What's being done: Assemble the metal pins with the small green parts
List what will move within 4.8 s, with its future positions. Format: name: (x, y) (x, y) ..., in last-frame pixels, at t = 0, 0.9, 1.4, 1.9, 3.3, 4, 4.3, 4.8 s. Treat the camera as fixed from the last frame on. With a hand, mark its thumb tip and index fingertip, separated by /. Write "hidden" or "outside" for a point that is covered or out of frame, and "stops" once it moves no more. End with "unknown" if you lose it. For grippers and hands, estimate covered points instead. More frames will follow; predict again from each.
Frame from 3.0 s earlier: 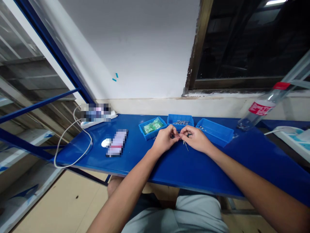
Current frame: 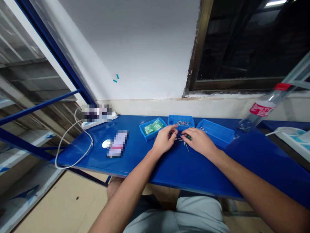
small bag of green parts: (189, 137) (182, 133) (181, 133) (182, 131) (178, 128) (168, 126) (157, 123) (159, 124)
left hand: (177, 132)/(179, 127) (182, 135)/(179, 124) (186, 139)/(183, 128) (180, 133)/(183, 130) (178, 131)/(176, 124) (170, 127)/(173, 123) (161, 128)/(164, 124) (168, 128)/(169, 123)
right hand: (183, 136)/(181, 136) (183, 129)/(183, 123) (183, 130)/(184, 124) (186, 125)/(182, 126) (183, 130)/(184, 127) (183, 129)/(183, 130) (180, 134)/(179, 134) (176, 146)/(171, 142)

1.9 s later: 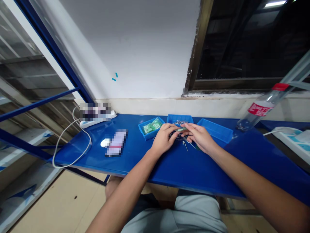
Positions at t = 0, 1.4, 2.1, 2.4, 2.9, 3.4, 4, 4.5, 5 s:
small bag of green parts: (181, 130) (177, 128) (167, 125) (156, 122) (158, 123) (152, 126) stops
left hand: (179, 133)/(182, 129) (177, 130)/(175, 123) (169, 126)/(172, 123) (160, 127)/(163, 124) (167, 127)/(168, 123) (177, 133)/(180, 131) (177, 132)/(180, 124) (178, 132)/(180, 130) (179, 135)/(175, 131)
right hand: (185, 125)/(181, 126) (182, 129)/(183, 127) (182, 128)/(182, 129) (179, 133)/(178, 134) (175, 145)/(170, 141) (180, 139)/(179, 142) (183, 131)/(180, 130) (180, 133)/(179, 128) (180, 132)/(179, 133)

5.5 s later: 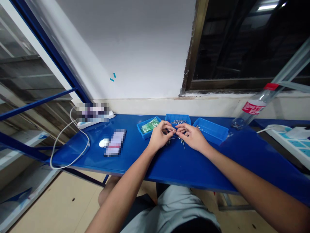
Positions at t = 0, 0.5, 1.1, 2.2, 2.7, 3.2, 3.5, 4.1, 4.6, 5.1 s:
small bag of green parts: hidden hidden hidden hidden hidden hidden hidden (195, 139) (187, 122) (178, 125)
thin metal pin: (175, 131) (178, 131) (175, 130) (177, 131) (177, 130) (180, 128) (182, 124) hidden hidden hidden
left hand: (176, 132)/(171, 126) (178, 133)/(177, 126) (175, 132)/(174, 130) (177, 133)/(176, 123) (176, 132)/(174, 121) (176, 138)/(177, 133) (176, 138)/(177, 134) (174, 135)/(177, 134) (186, 122)/(188, 117) (183, 129)/(177, 118)
right hand: (177, 132)/(176, 128) (180, 132)/(177, 125) (178, 132)/(175, 132) (177, 132)/(176, 133) (177, 131)/(176, 131) (180, 125)/(178, 128) (182, 123)/(181, 130) (192, 142)/(190, 140) (194, 125)/(191, 125) (184, 128)/(185, 123)

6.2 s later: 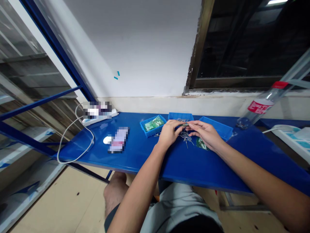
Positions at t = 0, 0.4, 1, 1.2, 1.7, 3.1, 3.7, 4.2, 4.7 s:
small bag of green parts: (185, 126) (186, 125) (184, 125) (184, 124) (188, 124) (184, 124) (180, 123) (155, 119) (149, 123)
left hand: (184, 128)/(188, 124) (187, 127)/(185, 123) (191, 133)/(187, 123) (184, 126)/(182, 123) (186, 127)/(183, 126) (179, 126)/(183, 126) (181, 126)/(182, 123) (161, 123)/(163, 121) (168, 123)/(165, 116)
right hand: (190, 125)/(188, 124) (189, 128)/(189, 125) (191, 125)/(189, 125) (191, 124)/(190, 124) (189, 126)/(192, 124) (191, 127)/(190, 127) (190, 127)/(188, 129) (190, 130)/(187, 132) (180, 146)/(174, 137)

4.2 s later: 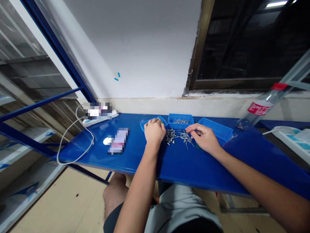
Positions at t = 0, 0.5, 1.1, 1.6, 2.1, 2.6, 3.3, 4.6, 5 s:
small bag of green parts: (155, 120) (149, 125) (155, 125) stops
left hand: (161, 124)/(163, 122) (168, 124)/(165, 117) (183, 129)/(187, 125) (183, 131)/(188, 126) (185, 129)/(185, 128) (187, 129)/(181, 124) (188, 128)/(187, 124) (188, 129)/(184, 120) (188, 129)/(184, 119)
right hand: (190, 131)/(187, 133) (180, 147)/(174, 138) (184, 137)/(182, 140) (188, 132)/(185, 133) (187, 130)/(186, 128) (187, 129)/(187, 128) (189, 130)/(189, 126) (189, 128)/(189, 134) (187, 130)/(186, 132)

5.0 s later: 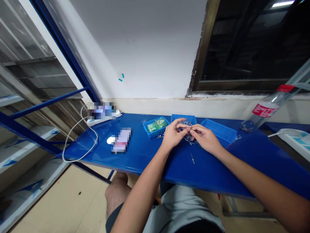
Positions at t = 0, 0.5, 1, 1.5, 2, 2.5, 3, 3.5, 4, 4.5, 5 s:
left hand: (191, 129)/(187, 120) (185, 126)/(185, 119) (189, 143)/(193, 141) (184, 139)/(188, 137) (185, 132)/(188, 127) (187, 134)/(190, 126) (187, 133)/(189, 128) (189, 132)/(190, 129) (189, 136)/(189, 122) (188, 129)/(184, 119) (191, 131)/(190, 123)

